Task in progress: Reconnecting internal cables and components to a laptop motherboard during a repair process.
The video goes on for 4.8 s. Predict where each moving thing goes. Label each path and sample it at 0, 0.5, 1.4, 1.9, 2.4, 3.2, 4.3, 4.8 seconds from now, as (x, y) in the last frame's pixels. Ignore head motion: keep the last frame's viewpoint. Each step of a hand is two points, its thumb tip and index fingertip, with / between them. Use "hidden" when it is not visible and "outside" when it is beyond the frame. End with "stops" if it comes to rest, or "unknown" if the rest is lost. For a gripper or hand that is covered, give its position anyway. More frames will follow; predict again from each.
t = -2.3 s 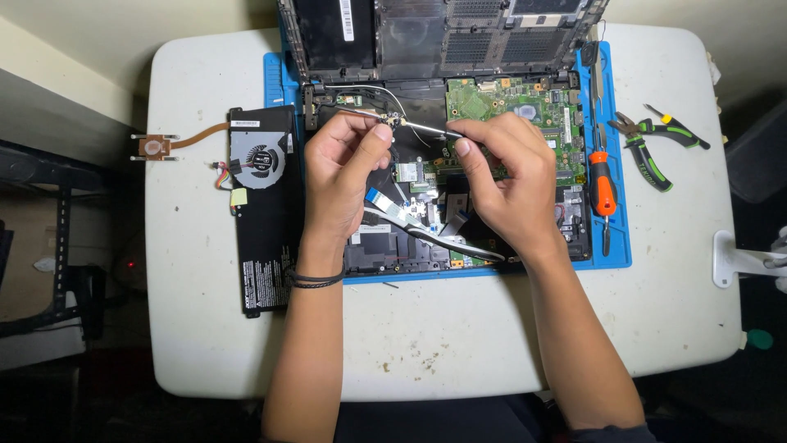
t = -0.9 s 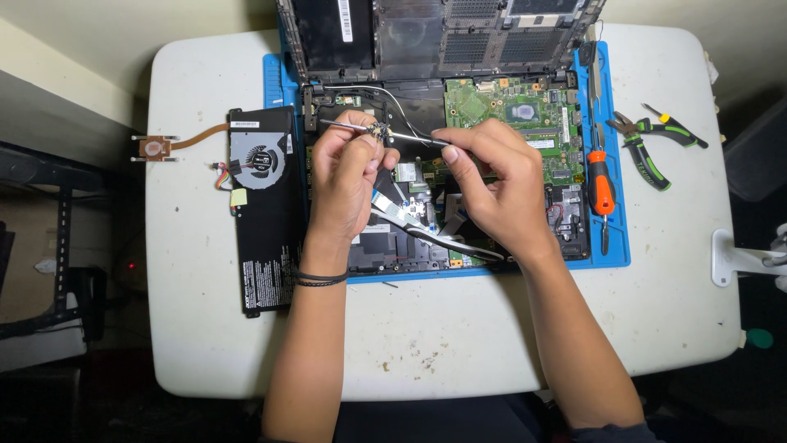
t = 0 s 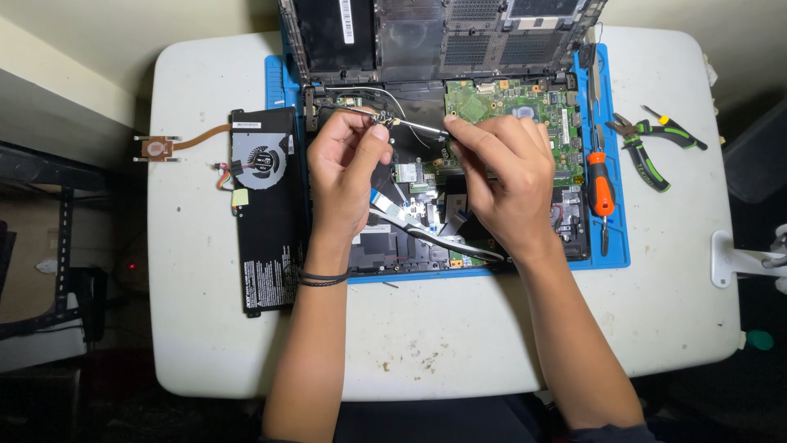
black precision screwdriver with blue cap: (443, 133) (442, 136) (439, 142) (483, 125) (488, 129) (491, 124) (496, 124) (502, 123)
tiny screw: hidden hidden (381, 127) (364, 126) (375, 127) (378, 120) (381, 118) (384, 116)
left hand: (381, 130)/(383, 129) (384, 133)/(383, 130) (377, 132)/(377, 133) (369, 129)/(370, 131) (377, 132)/(379, 129) (375, 124)/(381, 112) (375, 118)/(382, 106) (381, 124)/(381, 94)
right hand: (456, 138)/(445, 122) (454, 140)/(442, 125) (452, 145)/(438, 134) (491, 128)/(481, 121) (500, 130)/(490, 124) (500, 126)/(488, 120) (505, 126)/(494, 116) (514, 126)/(502, 120)

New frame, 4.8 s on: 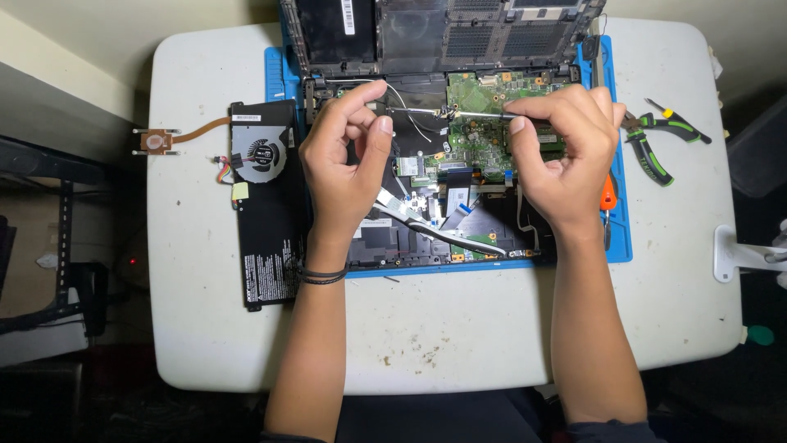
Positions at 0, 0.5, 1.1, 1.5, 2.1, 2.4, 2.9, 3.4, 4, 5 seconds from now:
black precision screwdriver with blue cap: (504, 116) (492, 122) (531, 108) (515, 130) (491, 144) (490, 146) (487, 147) (488, 148) (480, 153) (464, 161)
tiny screw: (385, 108) (388, 114) (421, 119) (411, 137) (393, 166) (394, 167) (392, 167) (394, 167) (390, 169) hidden
left hand: (382, 116)/(381, 86) (380, 113)/(385, 105) (380, 145)/(379, 103) (398, 179)/(401, 151) (402, 185)/(400, 160) (404, 182)/(402, 163) (401, 178)/(401, 165) (403, 181)/(399, 166) (399, 179)/(400, 163) (398, 187)/(395, 169)
right hand: (516, 118)/(504, 112) (509, 116)/(512, 103) (602, 89)/(605, 85) (571, 107)/(576, 101) (540, 126)/(545, 116) (537, 129)/(544, 118) (532, 130)/(539, 121) (537, 131)/(544, 122) (522, 138)/(530, 129) (500, 153)/(506, 140)

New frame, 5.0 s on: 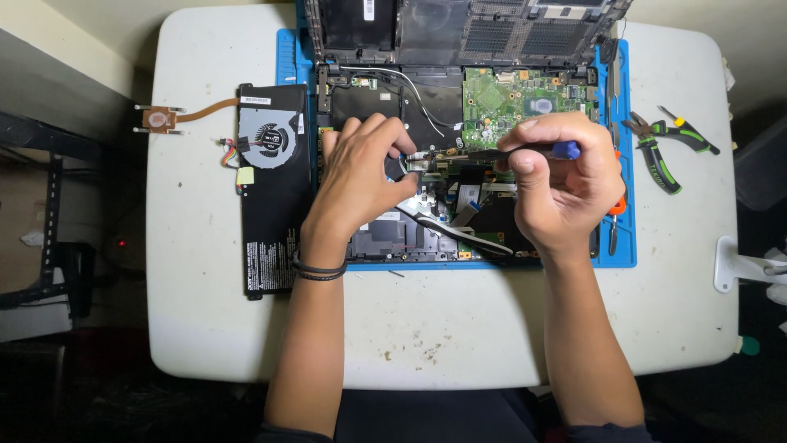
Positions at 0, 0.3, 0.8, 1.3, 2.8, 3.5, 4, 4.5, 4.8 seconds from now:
black precision screwdriver with blue cap: (487, 155) (479, 154) (443, 122) (445, 117) (457, 118) (462, 115) (472, 124) (548, 118) (542, 145)
left hand: (410, 179)/(408, 161) (410, 179)/(408, 163) (407, 178)/(405, 162) (408, 177)/(404, 162) (409, 178)/(406, 163) (408, 179)/(406, 162) (408, 179)/(406, 164) (411, 172)/(406, 163) (401, 156)/(401, 149)
right hand: (527, 149)/(532, 135) (509, 154)/(515, 125) (460, 104)/(447, 60) (442, 92)/(457, 64) (471, 89)/(474, 59) (481, 94)/(476, 53) (501, 96)/(503, 66) (627, 58)/(619, 58) (580, 93)/(577, 99)

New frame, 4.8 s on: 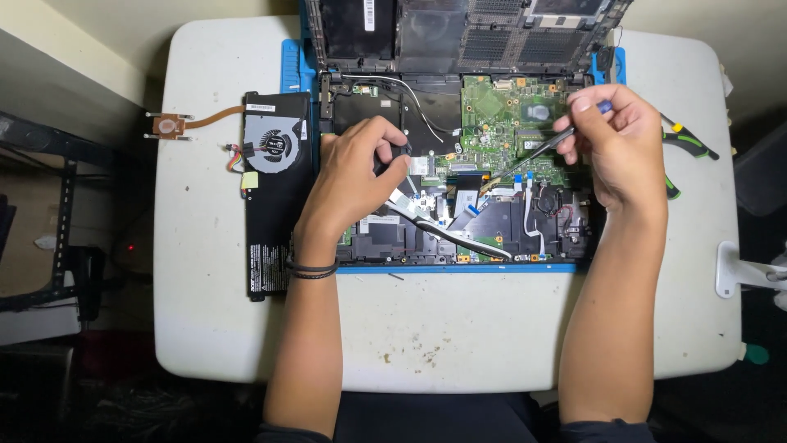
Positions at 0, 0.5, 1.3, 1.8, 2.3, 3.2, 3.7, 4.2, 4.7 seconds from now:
black precision screwdriver with blue cap: (539, 149) (537, 163) (552, 174) stops
white and black antenna wires: (411, 91) (411, 91) (380, 85) (365, 81) (354, 80) (366, 80) stops
left hand: (400, 159)/(400, 153) (387, 131)/(382, 105) (394, 144)/(374, 99) (390, 146)/(370, 103) (390, 144)/(364, 96) (391, 146)/(366, 102) (391, 148)/(371, 115) (389, 148)/(370, 104) (390, 148)/(368, 116)
right hand: (575, 98)/(573, 104) (544, 141)/(547, 150) (394, 96)/(389, 79) (391, 83)/(383, 84) (387, 85)/(367, 79) (384, 76)/(383, 77) (384, 78)/(392, 81) (395, 82)/(398, 79) (378, 90)/(387, 83)

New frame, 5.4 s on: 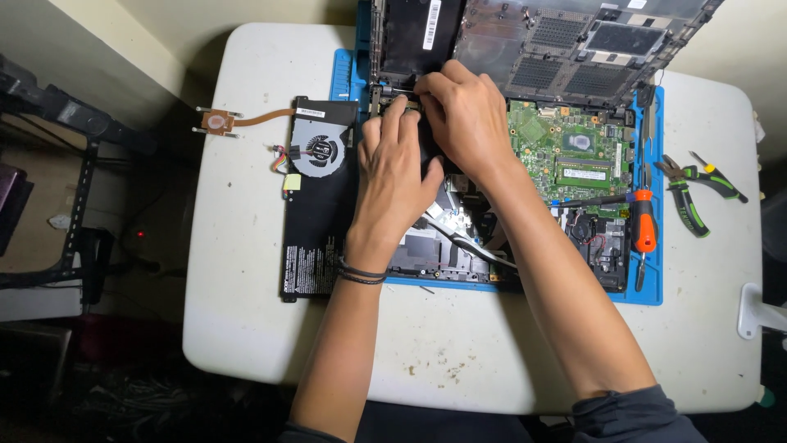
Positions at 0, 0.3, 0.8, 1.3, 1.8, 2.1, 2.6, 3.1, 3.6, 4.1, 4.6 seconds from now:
white and black antenna wires: (414, 92) (411, 92) (411, 93) (418, 95) (411, 93) (410, 95) (415, 94) (420, 95) (434, 97) stops
left hand: (434, 162)/(419, 126) (431, 164)/(419, 121) (431, 164)/(418, 147) (437, 160)/(417, 137) (434, 160)/(415, 138) (435, 163)/(417, 139) (439, 160)/(413, 133) (441, 158)/(412, 127) (441, 158)/(407, 92) (438, 155)/(393, 89) (438, 156)/(413, 97)
right hand: (432, 91)/(421, 92) (429, 102)/(422, 104) (427, 94)/(423, 95) (438, 95)/(424, 94) (436, 97)/(418, 98) (455, 109)/(417, 96) (451, 101)/(424, 99) (467, 113)/(432, 102) (447, 103)/(448, 96) (440, 99)/(445, 98) (446, 96)/(447, 99)

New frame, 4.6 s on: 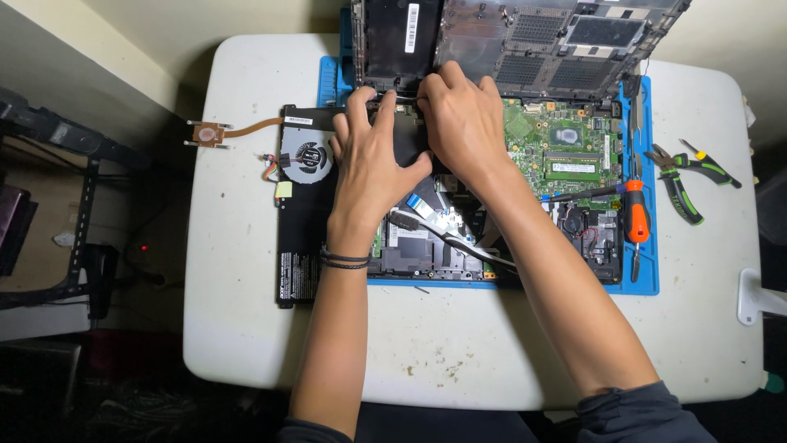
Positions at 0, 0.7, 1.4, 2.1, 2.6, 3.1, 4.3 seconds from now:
left hand: (425, 156)/(396, 100) (427, 151)/(404, 104) (424, 149)/(408, 104) (425, 149)/(406, 108) (428, 148)/(410, 106) (430, 149)/(406, 100) (427, 150)/(410, 107)

